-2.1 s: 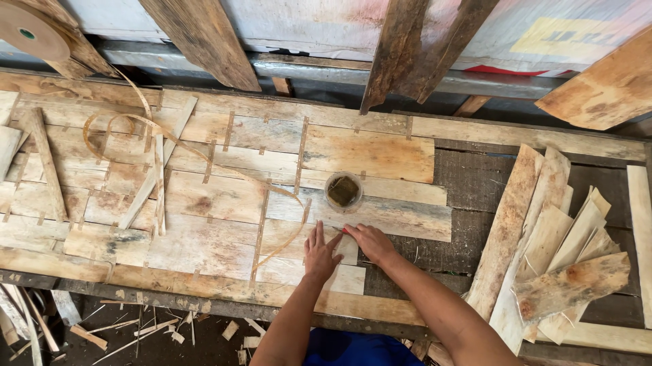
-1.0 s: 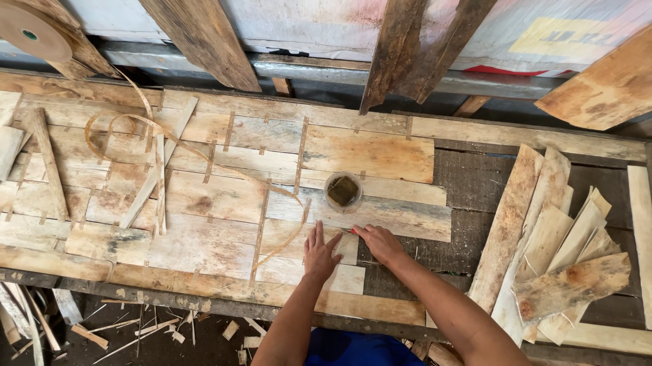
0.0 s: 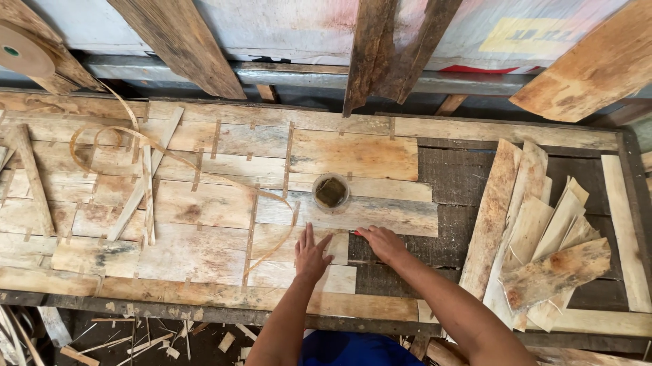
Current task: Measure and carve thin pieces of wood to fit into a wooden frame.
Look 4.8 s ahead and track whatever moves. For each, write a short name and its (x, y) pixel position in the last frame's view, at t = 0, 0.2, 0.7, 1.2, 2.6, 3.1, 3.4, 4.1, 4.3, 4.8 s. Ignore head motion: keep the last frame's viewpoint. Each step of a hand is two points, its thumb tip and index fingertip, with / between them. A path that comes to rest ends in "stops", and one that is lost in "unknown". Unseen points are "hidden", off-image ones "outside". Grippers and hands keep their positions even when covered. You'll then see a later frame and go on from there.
red utility knife: (358, 233) (363, 234) (344, 231) (341, 232) (340, 232) (351, 233) (360, 233) (368, 247) (367, 248) (362, 259)
right hand: (373, 238)/(358, 228) (379, 237)/(365, 228) (358, 241)/(346, 226) (352, 238)/(342, 226) (355, 233)/(343, 226) (365, 234)/(353, 226) (374, 237)/(360, 229) (368, 247)/(367, 237) (366, 249)/(365, 241) (360, 250)/(358, 242)

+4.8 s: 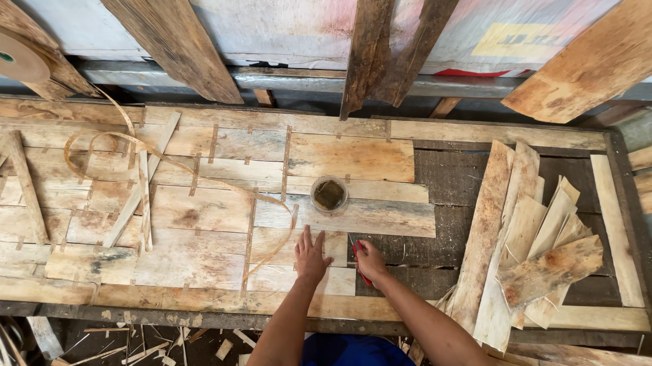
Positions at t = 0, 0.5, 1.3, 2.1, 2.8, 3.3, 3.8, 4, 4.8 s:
red utility knife: (361, 259) (352, 250) (338, 236) (365, 250) (363, 258) (362, 257) (362, 258) (366, 261) (367, 246)
right hand: (358, 250)/(356, 242) (357, 252)/(352, 243) (347, 243)/(337, 231) (364, 250)/(363, 239) stops

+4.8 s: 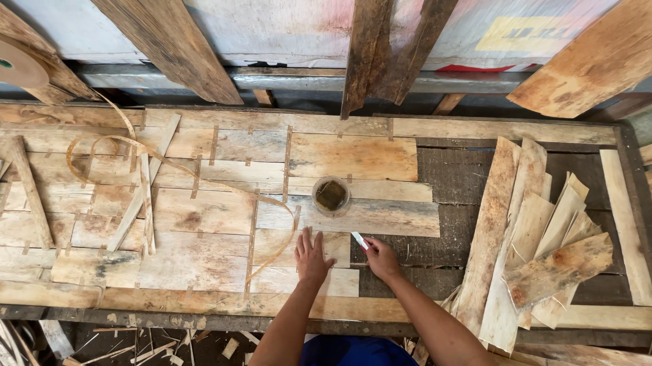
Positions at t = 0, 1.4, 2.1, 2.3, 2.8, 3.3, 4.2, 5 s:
red utility knife: (367, 246) (348, 242) (333, 240) (332, 239) (328, 236) (341, 236) (353, 253) (346, 255)
right hand: (364, 247)/(361, 240) (352, 250)/(349, 235) (340, 247)/(333, 232) (339, 247)/(333, 233) (336, 245)/(330, 232) (353, 242)/(344, 230) (353, 251)/(354, 242) (369, 257)/(371, 248)

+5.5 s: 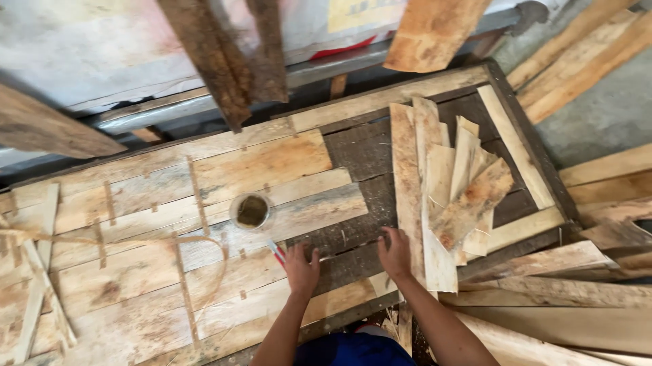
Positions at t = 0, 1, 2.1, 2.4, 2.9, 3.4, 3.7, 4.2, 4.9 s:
bunch of short wood veneer pieces: (469, 198) (471, 201) (469, 205) (471, 202) (462, 195) (366, 202) (274, 223) (200, 257) (164, 268)
left hand: (316, 249)/(306, 242) (437, 230)/(428, 214) (439, 251)/(426, 229) (439, 252)/(433, 228) (427, 256)/(415, 227) (351, 252)/(332, 236) (272, 276)/(260, 265) (206, 305)/(199, 299) (182, 311)/(175, 309)
right hand: (379, 239)/(382, 230) (470, 222)/(496, 229) (472, 218)/(469, 228) (474, 218)/(475, 222) (461, 216)/(472, 215) (371, 225)/(374, 215) (293, 244)/(292, 234) (224, 272)/(224, 263) (230, 269)/(220, 263)

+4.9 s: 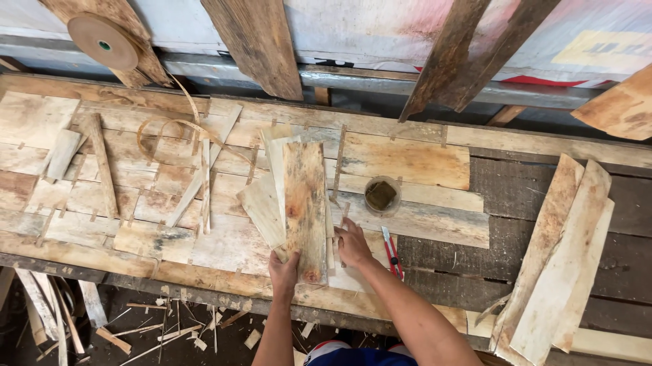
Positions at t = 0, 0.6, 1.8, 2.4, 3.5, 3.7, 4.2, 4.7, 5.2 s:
bunch of short wood veneer pieces: (300, 209) (305, 216) (271, 219) stops
bunch of long wood veneer strips: (558, 259) (558, 259) (569, 271) (574, 273) (416, 227) (380, 228) (320, 226) (334, 216) (334, 216)
left hand: (298, 251)/(290, 246) (304, 254)/(284, 252) (520, 296)/(501, 276) (541, 302)/(525, 294) (400, 280)/(392, 280) (366, 279)/(358, 279) (322, 266)/(295, 257) (437, 282)/(433, 272) (481, 317)/(478, 307)
right hand: (343, 237)/(335, 228) (374, 223)/(374, 205) (568, 307)/(600, 317) (564, 301)/(584, 316) (423, 271)/(440, 267) (389, 268)/(403, 262) (362, 257)/(367, 243) (482, 290)/(485, 289) (500, 301)/(507, 291)

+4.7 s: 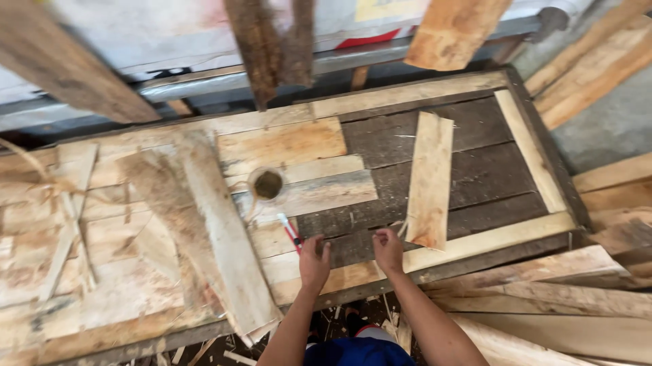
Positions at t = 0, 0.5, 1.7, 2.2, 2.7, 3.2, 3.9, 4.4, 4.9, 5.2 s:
red utility knife: (292, 235) (292, 235) (292, 235) (292, 235) (292, 235) (292, 235) (292, 235) (286, 227) (322, 216) (374, 208)
pale veneer sheet with a splintered edge: (430, 181) (430, 181) (396, 175) (383, 172) (387, 164) stops
left hand: (328, 244)/(321, 237) (381, 258)/(377, 250) (366, 221)/(365, 234) (338, 207)/(318, 202) (351, 212)/(335, 192) (371, 219)/(360, 197) (346, 216)/(342, 212) (300, 233)/(281, 229) (332, 226)/(314, 215) (352, 216)/(344, 206)
right hand: (373, 235)/(377, 232) (391, 237)/(394, 226) (413, 193)/(409, 191) (390, 206)/(402, 203) (379, 211)/(392, 203) (378, 217)/(385, 204) (361, 207)/(367, 215) (329, 223)/(330, 222) (326, 219)/(323, 221) (372, 202)/(368, 207)

